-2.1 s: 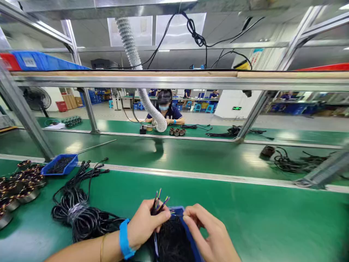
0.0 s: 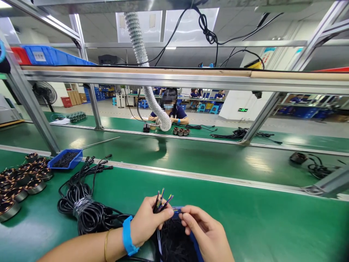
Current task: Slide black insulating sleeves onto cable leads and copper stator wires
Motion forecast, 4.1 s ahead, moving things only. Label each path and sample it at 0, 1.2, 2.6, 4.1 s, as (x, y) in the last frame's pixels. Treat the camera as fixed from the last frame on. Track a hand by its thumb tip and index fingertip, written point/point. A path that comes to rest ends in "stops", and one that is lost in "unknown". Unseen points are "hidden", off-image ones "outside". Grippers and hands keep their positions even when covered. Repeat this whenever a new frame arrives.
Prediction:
bunch of black cable leads: (160, 205) (161, 207) (162, 208) outside
blue bin of black sleeves: (176, 239) (176, 239) (176, 239) (194, 219)
left hand: (178, 210)/(170, 213) (180, 213)/(169, 219) (178, 214)/(171, 218) outside
right hand: (184, 213)/(179, 212) (185, 223)/(171, 210) (178, 216)/(173, 202) (210, 204)/(205, 197)

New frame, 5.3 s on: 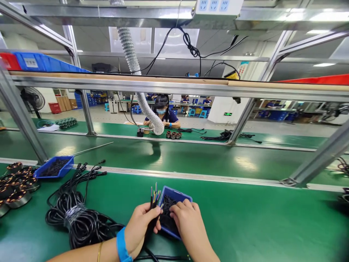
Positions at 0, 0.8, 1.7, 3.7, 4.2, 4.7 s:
bunch of black cable leads: (154, 204) (155, 207) (154, 208) hidden (157, 213) (158, 214)
left hand: (164, 206)/(162, 214) (167, 210)/(162, 216) (168, 215)/(163, 217) unknown
right hand: (174, 211)/(170, 213) (177, 205)/(171, 206) (167, 214)/(166, 217) (170, 207)/(167, 200) (170, 210)/(171, 205) (169, 213)/(168, 211)

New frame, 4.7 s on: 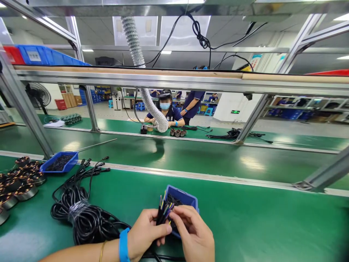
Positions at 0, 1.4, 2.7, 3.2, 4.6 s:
bunch of black cable leads: (162, 213) (165, 212) (167, 206) stops
left hand: (176, 228)/(167, 228) (175, 218)/(176, 216) (180, 210)/(173, 212) stops
right hand: (173, 214)/(172, 212) (177, 211)/(173, 215) (187, 206)/(185, 206) (186, 206)/(184, 206) (189, 202)/(190, 202)

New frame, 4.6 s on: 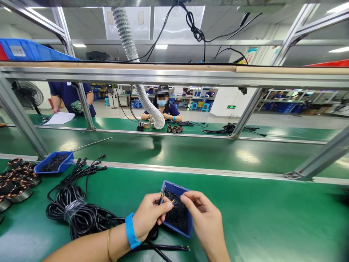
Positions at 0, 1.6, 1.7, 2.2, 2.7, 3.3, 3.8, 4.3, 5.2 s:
left hand: (174, 202)/(170, 207) (177, 208)/(171, 211) (177, 207)/(171, 211) (177, 206)/(172, 211) (174, 204)/(168, 208) (175, 209)/(170, 210) (178, 211)/(171, 213) (174, 211)/(169, 213) (176, 207)/(170, 211)
right hand: (183, 196)/(185, 196) (179, 199)/(180, 202) (179, 199)/(180, 203) (176, 202)/(176, 205) unknown

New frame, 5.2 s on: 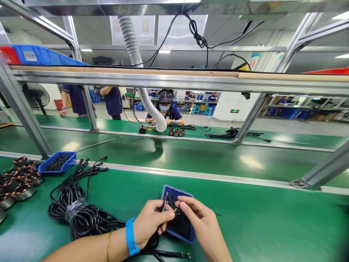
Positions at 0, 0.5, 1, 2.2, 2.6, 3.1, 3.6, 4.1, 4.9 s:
left hand: (177, 212)/(171, 215) (176, 212)/(171, 215) (177, 211)/(171, 215) (176, 213)/(171, 215) (175, 214)/(172, 216) (177, 220)/(171, 213) (167, 207)/(164, 206) (172, 205)/(167, 207) (175, 209)/(168, 211)
right hand: (179, 202)/(175, 199) (178, 204)/(174, 201) (176, 208)/(173, 207) (180, 205)/(175, 206) (178, 206)/(173, 209) (174, 216)/(171, 214) (174, 213)/(171, 206) (178, 203)/(172, 205) (180, 207)/(174, 209)

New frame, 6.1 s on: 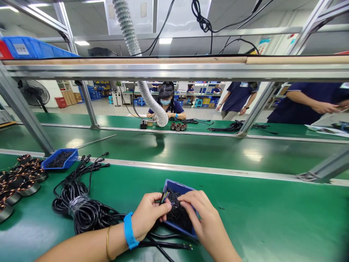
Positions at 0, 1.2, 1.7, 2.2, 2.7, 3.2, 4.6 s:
right hand: (184, 202)/(178, 203) (177, 201)/(172, 195) (173, 202)/(170, 204) (172, 205)/(172, 202) (179, 225)/(176, 226) (177, 199)/(174, 206) (184, 200)/(182, 206)

